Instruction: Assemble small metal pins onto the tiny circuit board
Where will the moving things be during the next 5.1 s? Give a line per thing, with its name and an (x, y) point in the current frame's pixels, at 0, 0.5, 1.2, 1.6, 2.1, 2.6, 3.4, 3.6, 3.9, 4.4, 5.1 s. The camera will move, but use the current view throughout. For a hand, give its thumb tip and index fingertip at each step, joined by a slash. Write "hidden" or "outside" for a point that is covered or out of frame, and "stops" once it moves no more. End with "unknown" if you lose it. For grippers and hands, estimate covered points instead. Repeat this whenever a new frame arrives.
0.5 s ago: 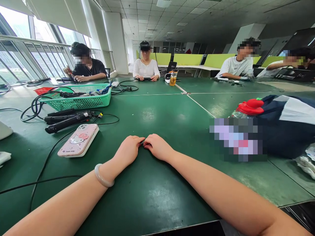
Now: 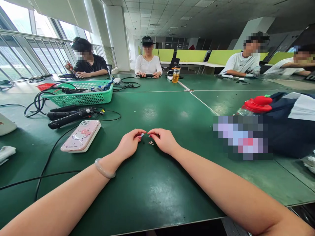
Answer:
tiny circuit board: (141, 136) (144, 136) (142, 136) (145, 135) (147, 137) (148, 138) stops
phone in pink case: (82, 135) (82, 135) (82, 135) (82, 135) (82, 135) (82, 135) (71, 126) (68, 123) (80, 124) (76, 123) (69, 120)
left hand: (139, 137)/(145, 134) (144, 137)/(146, 132) (144, 138)/(145, 133) (146, 138)/(147, 132) (147, 140)/(149, 134) (148, 140)/(149, 131) unknown
right hand: (151, 135)/(146, 135) (151, 134)/(149, 137) (150, 136)/(148, 138) (149, 136)/(148, 139) (148, 136)/(149, 140) (150, 136)/(152, 140) stops

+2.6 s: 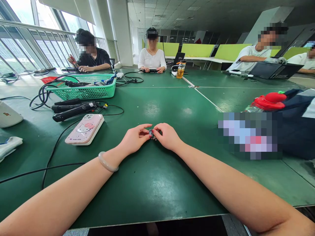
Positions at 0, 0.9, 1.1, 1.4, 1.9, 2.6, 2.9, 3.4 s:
phone in pink case: (85, 128) (74, 118) (72, 116) (83, 117) (79, 115) (72, 113) (72, 117) (63, 127)

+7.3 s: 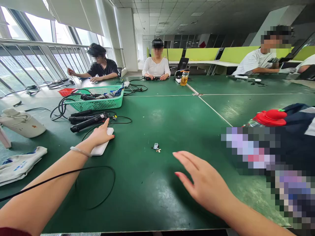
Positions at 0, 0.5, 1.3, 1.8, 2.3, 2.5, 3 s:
white power bank: (102, 142) (104, 141) (107, 138) (108, 139) (108, 139) (105, 143) (105, 138)
black cable with yellow tag: (114, 174) (114, 174) (111, 182) (112, 183) (114, 184) (112, 187) (110, 183)
left hand: (114, 135)/(108, 118) (112, 135)/(102, 120) (111, 141)/(109, 123) (111, 141)/(109, 124) (113, 142)/(116, 126) (110, 144)/(109, 126) (110, 142)/(104, 125)
right hand: (180, 171)/(175, 154) (120, 142)/(118, 142) (112, 123)/(113, 125) (113, 123)/(113, 127) (119, 121)/(119, 125) (131, 116)/(130, 119) (113, 123)/(114, 123)

